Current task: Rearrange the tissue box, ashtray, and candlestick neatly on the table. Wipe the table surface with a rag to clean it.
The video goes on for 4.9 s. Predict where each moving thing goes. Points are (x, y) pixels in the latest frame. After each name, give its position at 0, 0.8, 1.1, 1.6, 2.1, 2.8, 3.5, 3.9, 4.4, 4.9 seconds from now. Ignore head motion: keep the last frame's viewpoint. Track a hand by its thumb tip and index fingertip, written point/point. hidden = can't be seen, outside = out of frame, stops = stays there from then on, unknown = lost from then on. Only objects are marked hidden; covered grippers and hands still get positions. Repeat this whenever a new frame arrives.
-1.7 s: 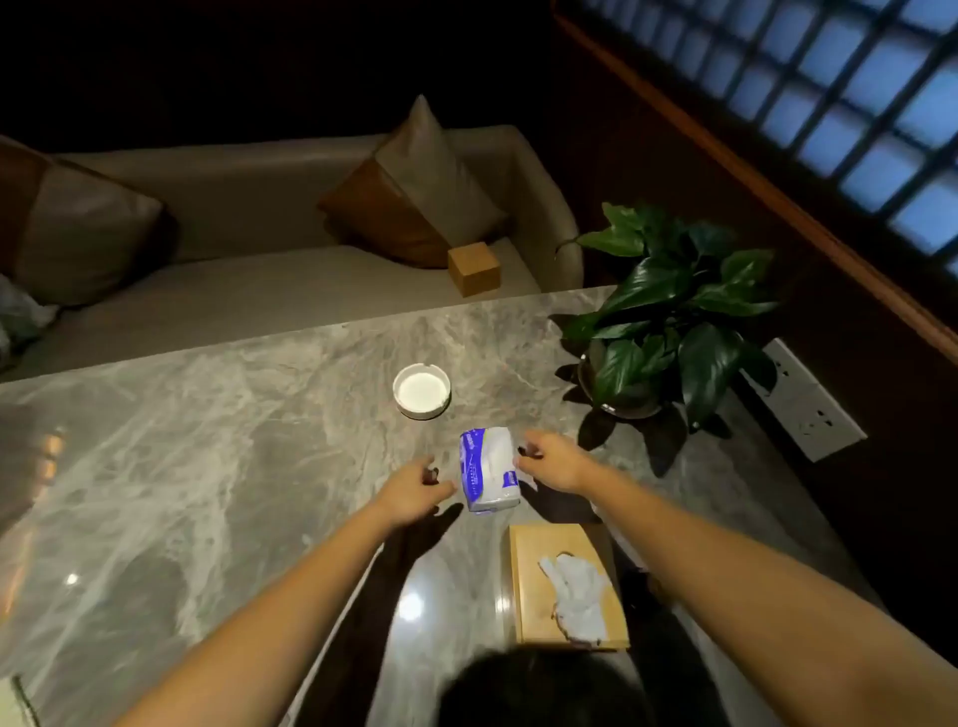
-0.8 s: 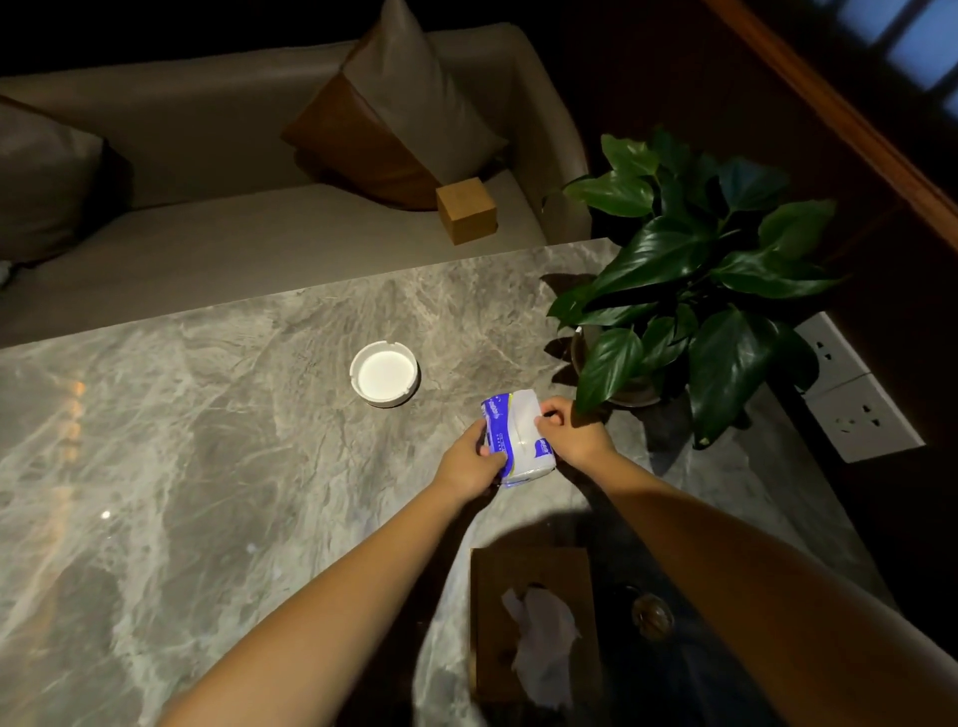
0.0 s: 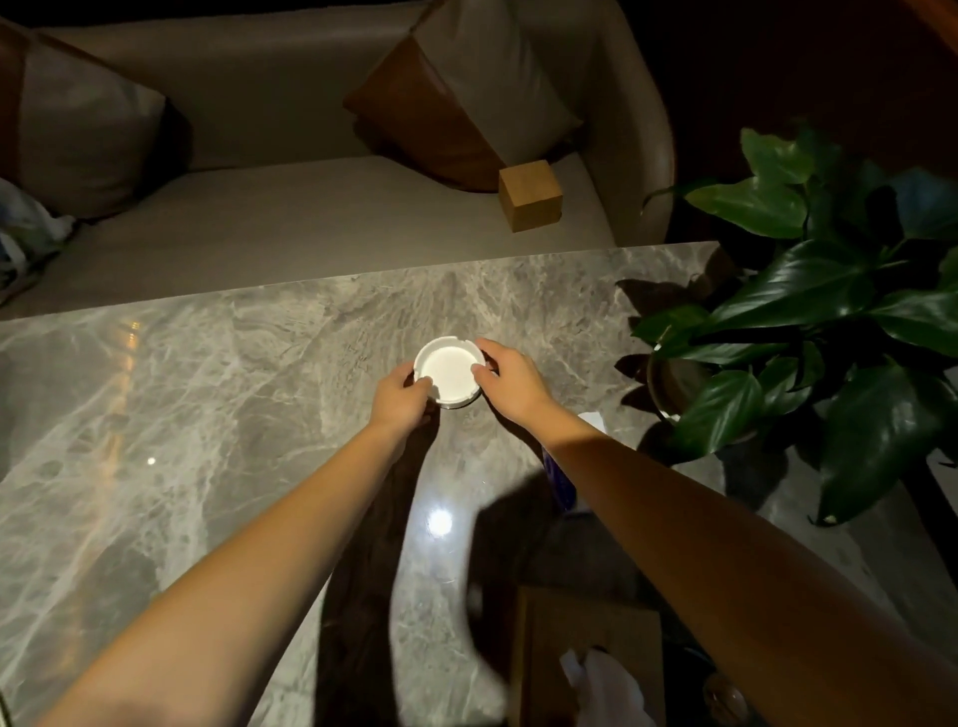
white round ashtray: (449, 370) (507, 338) (506, 337) (506, 337) (506, 337) (506, 337) (506, 337) (506, 337) hidden hidden
small dark gold-topped candlestick: (724, 697) (724, 697) (724, 697) (724, 697) (763, 707) (811, 679) outside hidden hidden hidden
left hand: (425, 381)/(427, 365) (480, 354)/(480, 337) (519, 400)/(488, 377) (741, 618)/(722, 572) (764, 679)/(726, 655) (762, 609)/(724, 601) (183, 622)/(183, 638) outside outside outside
right hand: (475, 366)/(471, 344) (542, 333)/(530, 305) (552, 364)/(560, 335) (745, 586)/(730, 568) (763, 669)/(735, 658) (839, 644)/(855, 609) (424, 549)/(415, 574) (148, 652)/(125, 678) outside outside

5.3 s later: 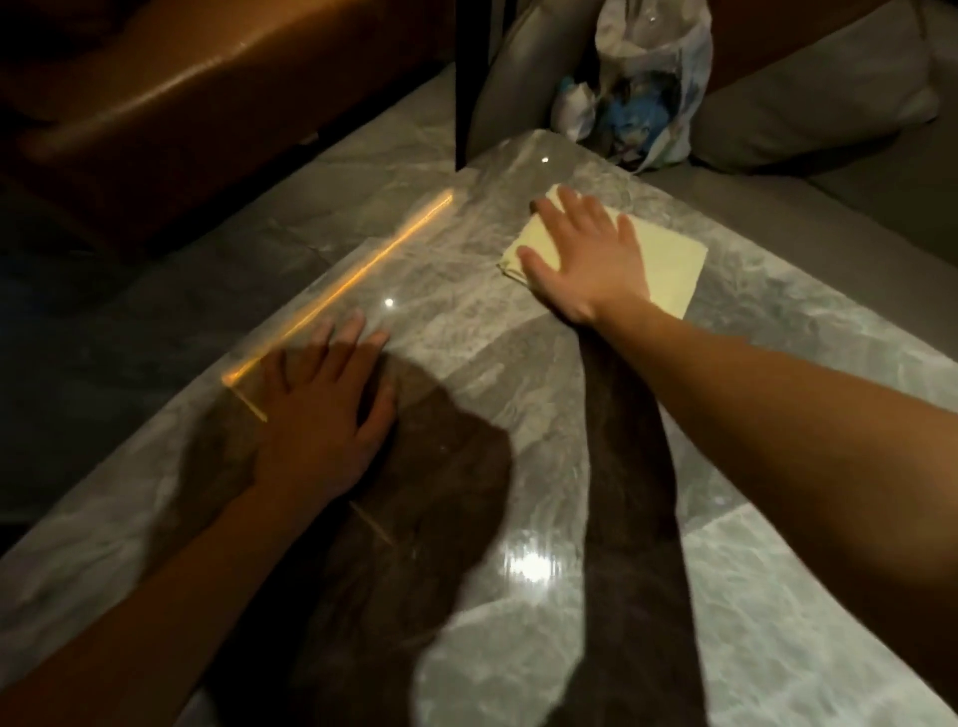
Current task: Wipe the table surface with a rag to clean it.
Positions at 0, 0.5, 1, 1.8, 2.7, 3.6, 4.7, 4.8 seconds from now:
folded yellow rag: (606, 261) (571, 549) (499, 610) (564, 346) (778, 335) outside (956, 587) (924, 686)
left hand: (393, 381)/(385, 324) (388, 383)/(381, 325) (382, 385)/(376, 331) (380, 389)/(374, 338) (641, 380)/(630, 340) (735, 456)/(738, 424) (889, 519)/(881, 466) (948, 561)/(950, 506)
right hand: (524, 251)/(541, 198) (452, 631)/(453, 499) outside/(371, 585) (464, 375)/(489, 290) (694, 327)/(726, 267) outside/(615, 682) (864, 589)/(861, 500) (833, 690)/(827, 584)

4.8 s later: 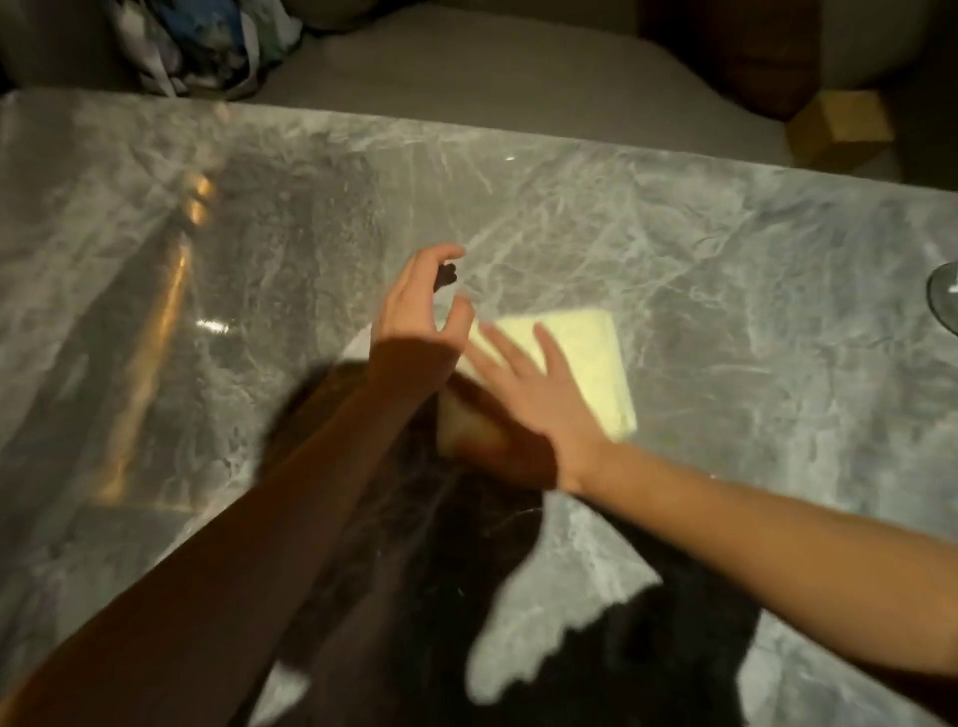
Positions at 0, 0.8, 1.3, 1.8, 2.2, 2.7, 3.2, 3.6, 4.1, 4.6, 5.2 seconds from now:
folded yellow rag: (536, 384) (701, 283) (707, 294) (724, 562) (735, 470) (747, 283) (771, 267) (779, 253) (818, 324) (865, 457) (851, 241)
left hand: (460, 298)/(463, 255) (591, 303)/(598, 271) (605, 278)/(592, 243) (605, 306)/(598, 267) (612, 292)/(598, 263) (607, 292)/(601, 262) (767, 255)/(752, 219) (751, 235)/(741, 192) (792, 310)/(775, 264) (811, 417)/(806, 370) (674, 314)/(672, 263)
right hand: (461, 430)/(445, 359) (682, 253)/(673, 235) (635, 315)/(640, 247) (641, 611)/(636, 496) (650, 496)/(657, 411) (681, 291)/(688, 229) (758, 254)/(749, 211) (772, 235)/(778, 186) (815, 316)/(792, 270) (806, 453)/(799, 395) (806, 237)/(810, 195)

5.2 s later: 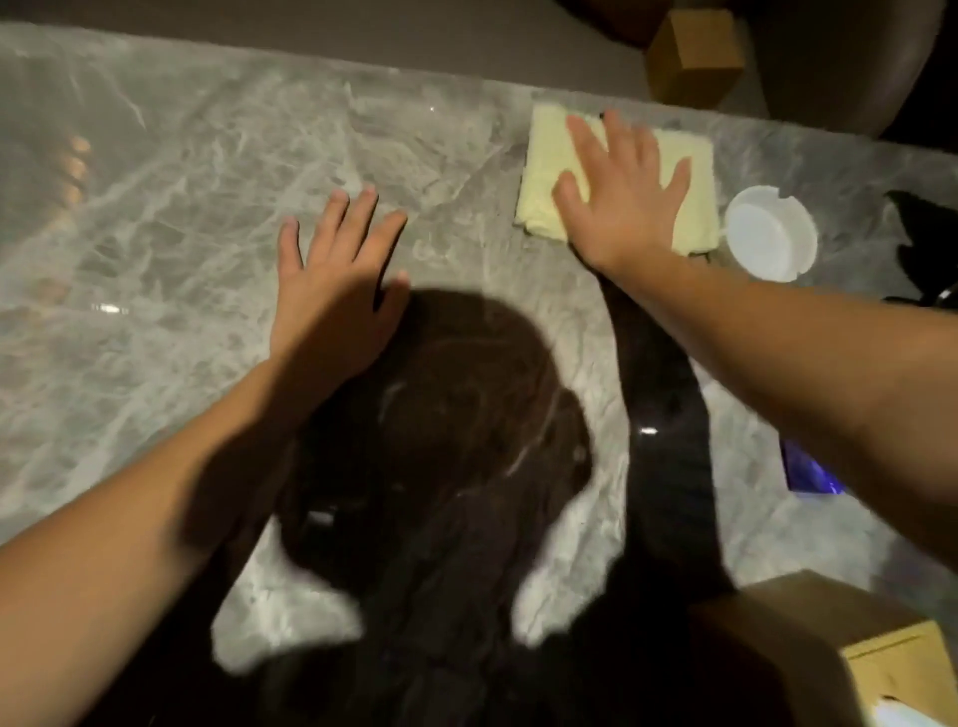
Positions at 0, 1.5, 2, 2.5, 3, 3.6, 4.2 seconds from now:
folded yellow rag: (618, 180) (412, 667) (535, 403) (583, 161) (555, 234) (382, 714) (412, 614)
left hand: (398, 278)/(396, 214) (308, 442)/(327, 379) (352, 313)/(349, 244) (358, 317)/(353, 244) (354, 312)/(358, 243) (331, 543)/(377, 492) (385, 431)/(417, 372)
right hand: (565, 176)/(576, 124) (337, 650)/(380, 565) (475, 380)/(513, 322) (534, 149)/(561, 97) (497, 225)/(524, 170) (304, 689)/(369, 606) (357, 571)/(391, 532)

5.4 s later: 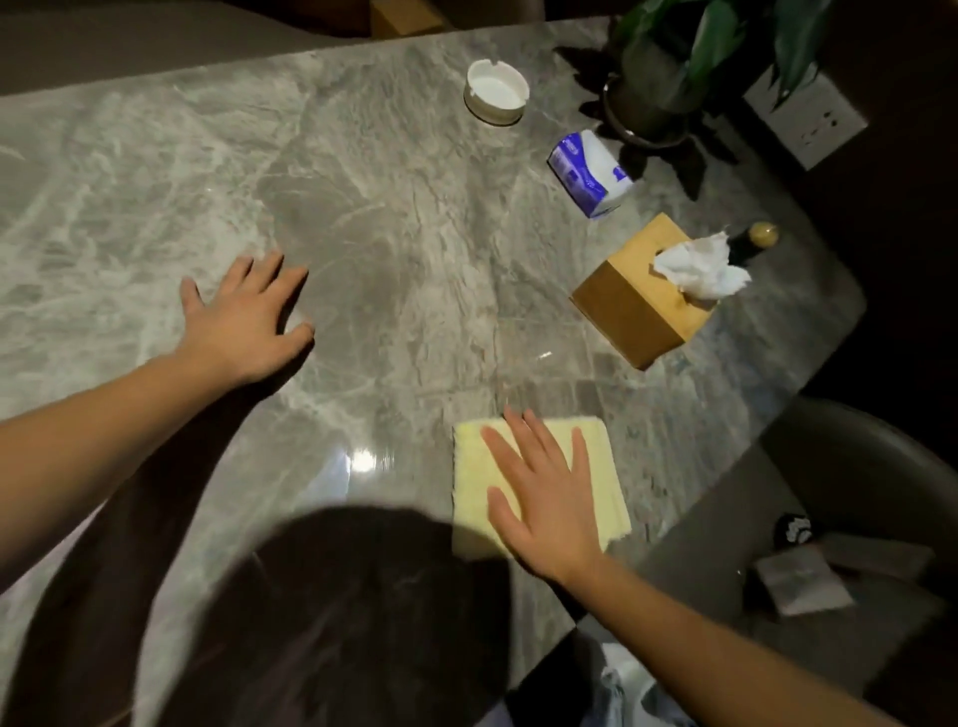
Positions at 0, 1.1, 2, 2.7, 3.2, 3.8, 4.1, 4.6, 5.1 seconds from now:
folded yellow rag: (539, 486) (414, 183) (270, 552) (102, 290) (24, 146) (123, 481) (192, 647) outside outside
left hand: (312, 320)/(300, 262) (283, 326)/(272, 291) (61, 380)/(62, 344) outside outside outside outside outside outside
right hand: (492, 485)/(487, 428) (377, 169)/(389, 138) (206, 600)/(180, 517) (25, 309)/(14, 251) outside (53, 523)/(8, 450) (133, 720)/(71, 641) outside outside

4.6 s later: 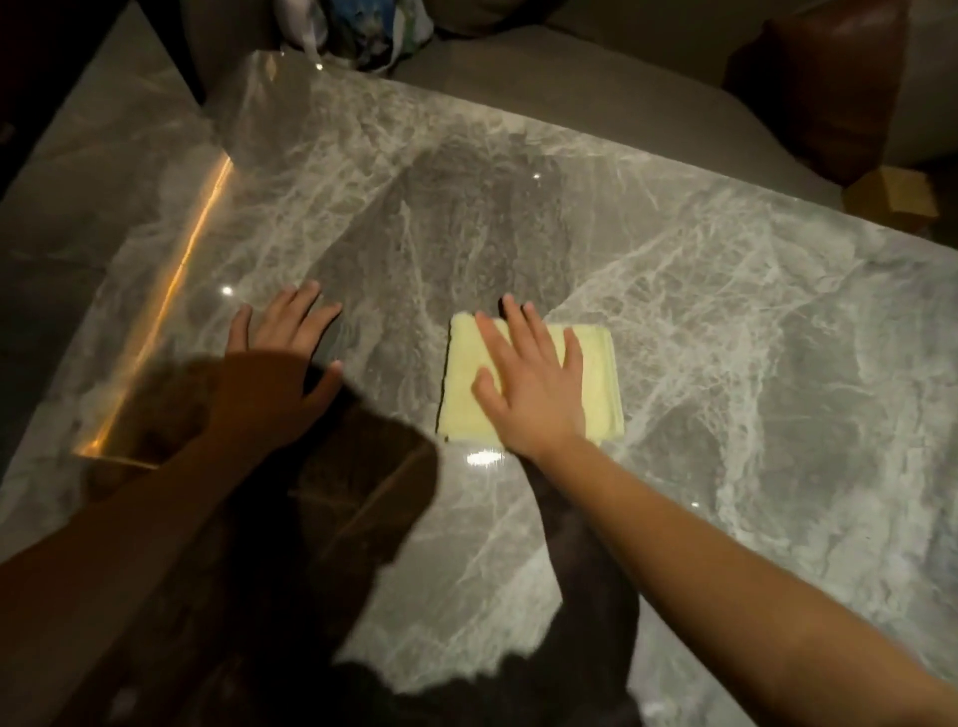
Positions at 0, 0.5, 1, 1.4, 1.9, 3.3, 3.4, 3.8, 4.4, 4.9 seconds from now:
folded yellow rag: (530, 381) (531, 211) (454, 425) (415, 544) (367, 287) (390, 578) (390, 579) (394, 565) (263, 657) outside
left hand: (340, 364)/(333, 305) (341, 363)/(332, 308) (325, 356)/(331, 312) (253, 356)/(261, 326) (245, 347)/(237, 316) (241, 335)/(235, 312) (252, 362)/(251, 339) (478, 593)/(457, 513) (364, 631)/(308, 567) (112, 551)/(23, 503)
right hand: (481, 370)/(483, 315) (495, 187)/(499, 151) (402, 422)/(395, 362) (351, 553)/(349, 488) (312, 271)/(314, 230) (331, 616)/(311, 547) (330, 612)/(311, 540) (509, 482)/(501, 423) (450, 533)/(422, 468) (336, 610)/(288, 564)

